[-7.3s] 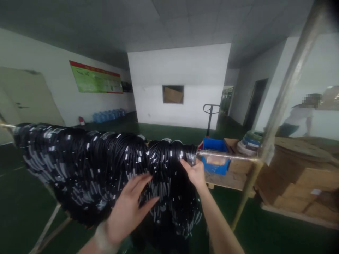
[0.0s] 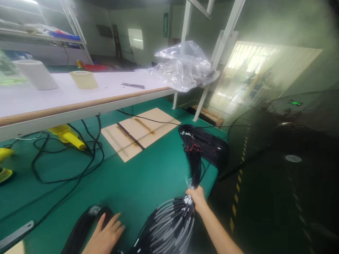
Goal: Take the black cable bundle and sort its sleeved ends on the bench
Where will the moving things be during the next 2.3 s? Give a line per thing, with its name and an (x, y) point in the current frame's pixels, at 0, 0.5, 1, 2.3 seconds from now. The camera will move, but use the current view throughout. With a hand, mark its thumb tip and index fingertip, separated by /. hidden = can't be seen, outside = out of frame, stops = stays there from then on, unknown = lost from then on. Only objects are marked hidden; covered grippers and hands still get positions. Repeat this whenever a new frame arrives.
black cable bundle with grey sleeves: (146, 236) (167, 193) (157, 205) outside
clear plastic wrap strip: (94, 210) (94, 210) hidden outside
left hand: outside/(126, 229) (156, 205)/(155, 201) (129, 218)/(135, 206) outside
right hand: (187, 189)/(189, 188) (204, 146)/(206, 141) (202, 150)/(201, 153) outside

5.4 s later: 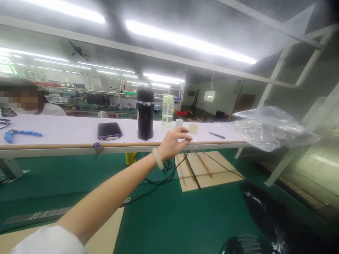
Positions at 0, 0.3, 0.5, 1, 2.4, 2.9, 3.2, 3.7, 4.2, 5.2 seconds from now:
black cable bundle with grey sleeves: (246, 246) hidden hidden hidden outside (242, 250) outside outside (241, 249) (244, 244)
clear plastic wrap strip: (193, 146) (190, 142) (192, 142) (188, 146) (187, 132) stops
yellowish tape roll: (193, 129) (193, 129) (193, 129) (189, 126) (185, 125) hidden hidden hidden hidden hidden
left hand: (189, 141)/(192, 142) (188, 134)/(188, 133) (187, 137)/(184, 128) (189, 139)/(181, 126) unknown

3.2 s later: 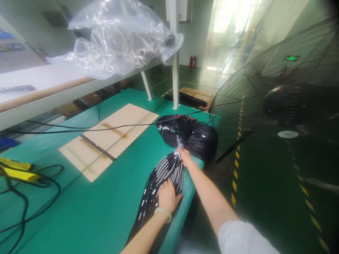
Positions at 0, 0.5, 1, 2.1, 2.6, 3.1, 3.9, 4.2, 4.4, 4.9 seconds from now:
black cable bundle with grey sleeves: (156, 201) (156, 199) (156, 193) (158, 187) (159, 191) (159, 201) (156, 211) (158, 216) stops
left hand: (179, 193)/(170, 180) (181, 185)/(175, 178) (176, 182)/(174, 176) (180, 181)/(180, 178) (183, 178)/(181, 176) (185, 181)/(184, 182) (172, 247)/(170, 241) outside outside/(166, 251) (170, 193)/(165, 179)

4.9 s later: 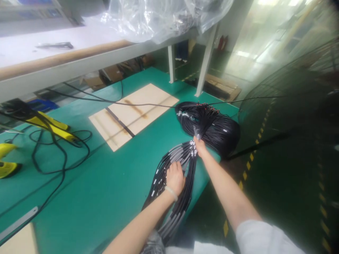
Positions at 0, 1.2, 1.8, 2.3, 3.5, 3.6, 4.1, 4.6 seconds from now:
black cable bundle with grey sleeves: (168, 190) (174, 189) (173, 193) (168, 196) (174, 196) stops
left hand: (182, 175)/(178, 162) (181, 168)/(180, 163) (180, 173)/(180, 170) (157, 224)/(160, 212) (171, 171)/(169, 153) (170, 168)/(169, 154) (167, 163)/(169, 159) (155, 187)/(158, 184)

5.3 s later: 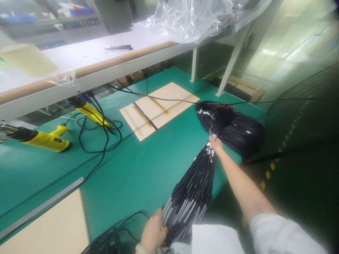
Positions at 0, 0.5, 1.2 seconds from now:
black cable bundle with grey sleeves: (188, 198) (184, 200) (202, 191)
left hand: (161, 228)/(164, 219) (171, 206)/(166, 185) (203, 205)/(203, 194)
right hand: (210, 137)/(211, 140) (208, 175)/(216, 170) (200, 170)/(196, 167)

